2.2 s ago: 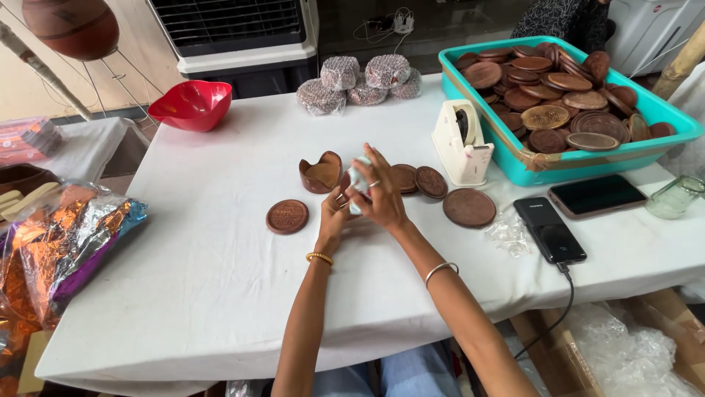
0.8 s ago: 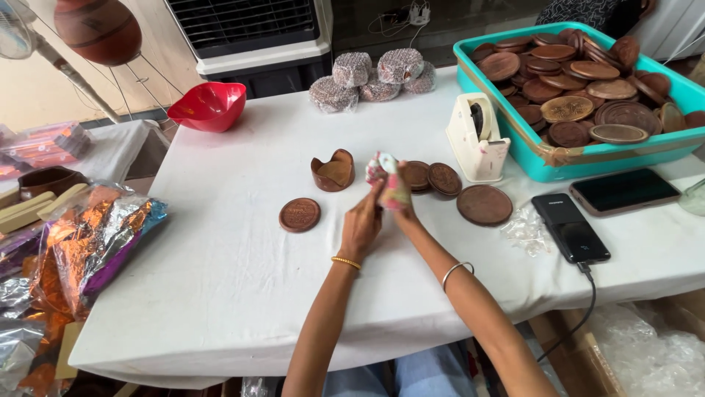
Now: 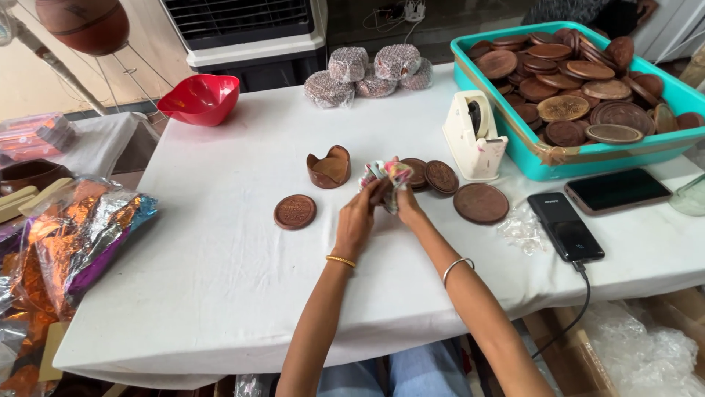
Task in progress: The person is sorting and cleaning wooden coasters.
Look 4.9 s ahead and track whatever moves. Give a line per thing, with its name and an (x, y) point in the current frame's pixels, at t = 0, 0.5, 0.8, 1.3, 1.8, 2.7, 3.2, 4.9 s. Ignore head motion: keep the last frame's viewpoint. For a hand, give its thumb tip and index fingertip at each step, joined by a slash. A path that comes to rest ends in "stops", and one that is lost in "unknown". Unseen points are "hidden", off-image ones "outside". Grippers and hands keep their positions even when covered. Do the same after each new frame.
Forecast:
round dark wooden coaster: (378, 193) (371, 192) (361, 192) (369, 185) (358, 191) (359, 189) (361, 187) (355, 208)
white floral cloth: (388, 180) (377, 179) (364, 176) (374, 187) (365, 177) (363, 169) (369, 164) (361, 199)
left hand: (372, 202)/(378, 180) (366, 202)/(369, 186) (366, 200)/(364, 178) (362, 195)/(370, 171) (363, 192)/(361, 179) (364, 184)/(353, 169) (367, 198)/(365, 178) unknown
right hand: (398, 162)/(379, 173) (388, 172)/(374, 166) (369, 176)/(364, 167) (380, 174)/(370, 170) (362, 182)/(360, 156) (358, 190)/(353, 164) (372, 177)/(368, 153) (348, 202)/(358, 185)

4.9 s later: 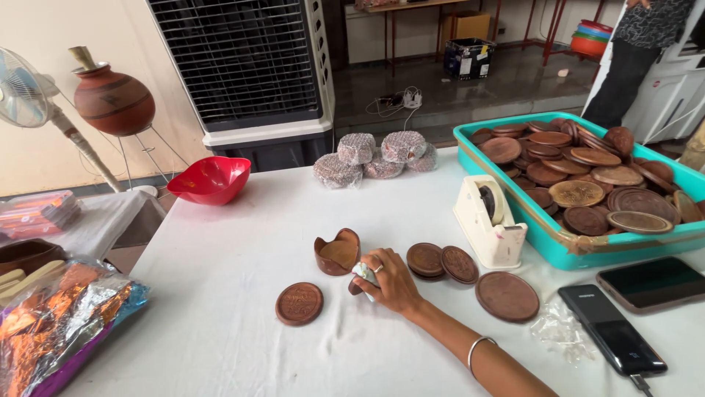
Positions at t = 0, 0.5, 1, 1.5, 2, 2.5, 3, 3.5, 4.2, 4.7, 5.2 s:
round dark wooden coaster: (359, 285) (368, 262) (363, 260) (377, 277) (359, 270) (365, 283) (377, 273) (383, 267) (377, 271) (371, 278) (360, 285)
white floral cloth: (366, 276) (382, 260) (379, 258) (385, 261) (367, 258) (369, 264) (383, 251) (389, 255) (384, 259) (372, 257) (356, 262)
right hand: (352, 279)/(362, 261) (370, 251)/(380, 239) (362, 266)/(376, 237) (380, 246)/(384, 246) (368, 272)/(370, 244) (362, 282)/(356, 261) (384, 258)/(379, 241) (399, 247)/(388, 248) (387, 258)/(379, 239) (375, 277)/(367, 249) (368, 283)/(359, 254)

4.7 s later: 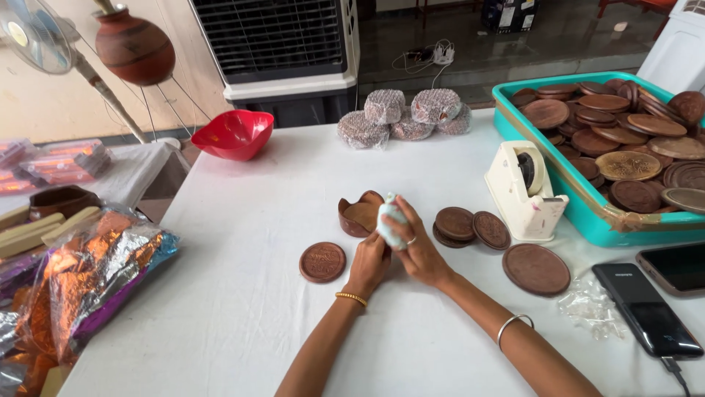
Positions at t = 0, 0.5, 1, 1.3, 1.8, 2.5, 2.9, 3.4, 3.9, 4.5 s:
round dark wooden coaster: (387, 243) (374, 248) (379, 244) (395, 236) (388, 227) (391, 238) (381, 243) (396, 256) (379, 237) (384, 242)
white floral cloth: (390, 222) (373, 226) (381, 228) (405, 229) (395, 222) (393, 217) (382, 222) (402, 239) (393, 223) (391, 221)
left hand: (388, 247)/(392, 231) (382, 243)/(383, 234) (385, 245)/(385, 232) (395, 241)/(398, 216) (394, 233)/(392, 215) (354, 219)/(394, 216) (360, 224)/(383, 221) (384, 227)/(405, 244) (352, 222)/(384, 217) (358, 222)/(386, 219)
right hand: (392, 241)/(385, 213) (384, 247)/(377, 218) (392, 239)/(380, 221) (415, 218)/(401, 215) (403, 226)/(402, 209) (393, 225)/(387, 207) (389, 239)/(376, 218) (389, 230)/(396, 223) (394, 234)/(389, 214) (393, 235)/(380, 215)

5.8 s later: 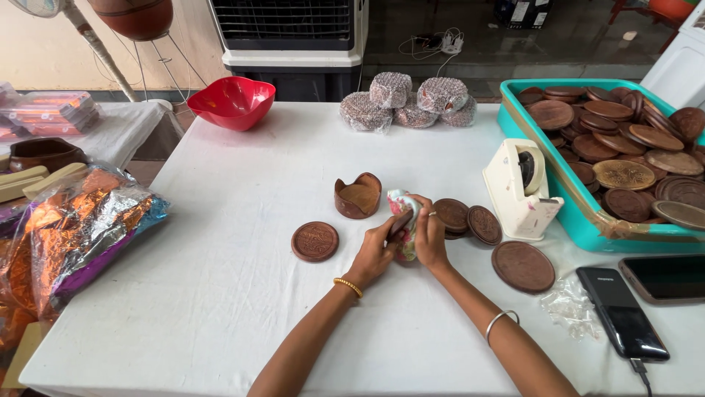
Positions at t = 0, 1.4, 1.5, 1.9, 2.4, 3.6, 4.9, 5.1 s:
round dark wooden coaster: (400, 223) (395, 228) (401, 218) (387, 229) (396, 220) (397, 219) (388, 219) (380, 220)
white floral cloth: (405, 217) (403, 203) (402, 218) (393, 207) (399, 215) (403, 221) (402, 206) (378, 212)
left hand: (397, 239)/(403, 215) (395, 233)/(396, 220) (399, 230)/(400, 212) (392, 232)/(392, 221) (398, 230)/(400, 209) (401, 228)/(400, 208) (386, 216)/(393, 208) (355, 203)/(379, 202)
right hand: (422, 211)/(405, 199) (406, 221)/(401, 199) (417, 211)/(407, 202) (398, 223)/(391, 203) (409, 213)/(405, 195) (410, 214)/(408, 198) (403, 215)/(398, 190) (385, 231)/(372, 212)

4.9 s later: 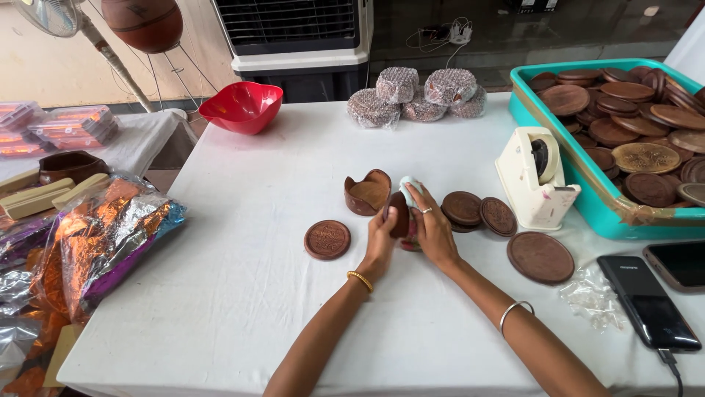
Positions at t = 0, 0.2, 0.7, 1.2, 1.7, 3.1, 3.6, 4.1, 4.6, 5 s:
round dark wooden coaster: (398, 215) (390, 217) (387, 222) (400, 236) (407, 230) (382, 233) (388, 235) (382, 241) (391, 226) (395, 225)
white floral cloth: (411, 202) (388, 208) (392, 204) (402, 219) (400, 204) (373, 204) (380, 202) (373, 205) (401, 217) (403, 205)
left hand: (396, 212)/(403, 204) (364, 201)/(389, 198) (363, 204)/(389, 200) (390, 211)/(408, 224) (385, 207)/(410, 215) (358, 204)/(377, 198) (368, 207)/(381, 201) (358, 207)/(372, 200) (411, 235)/(406, 229) (398, 232)/(400, 211)
right hand: (413, 211)/(405, 186) (396, 228)/(381, 209) (391, 228)/(385, 200) (392, 226)/(394, 212) (389, 189)/(397, 183) (382, 217)/(372, 201) (385, 216)/(368, 205) (367, 232)/(360, 206) (406, 196)/(407, 199) (408, 194)/(407, 184)

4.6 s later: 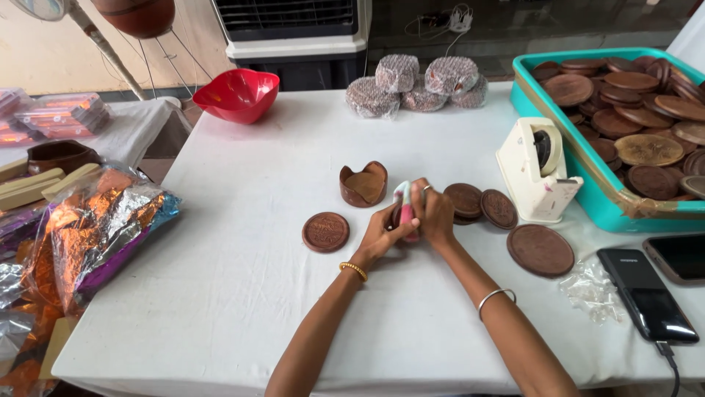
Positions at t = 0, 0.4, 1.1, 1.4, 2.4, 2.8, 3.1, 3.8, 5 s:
round dark wooden coaster: (397, 216) (400, 215) (405, 204) (384, 214) (387, 213) (399, 200) (382, 217) (396, 207) (393, 205)
white floral cloth: (407, 207) (409, 195) (398, 197) (387, 190) (388, 189) (401, 195) (385, 198) (404, 190) (405, 194)
left hand: (417, 225)/(411, 219) (404, 222)/(406, 201) (395, 221)/(406, 189) (393, 216)/(390, 200) (394, 213)/(390, 201) (398, 215)/(398, 191) (395, 219)/(390, 204) (400, 217)/(400, 192) (399, 216)/(401, 191)
right hand: (413, 186)/(413, 189) (415, 184)/(413, 174) (423, 185)/(401, 187) (382, 212)/(380, 186) (391, 205)/(386, 184) (418, 189)/(401, 183) (382, 210)/(385, 186) (405, 195)/(403, 176) (409, 192)/(407, 182)

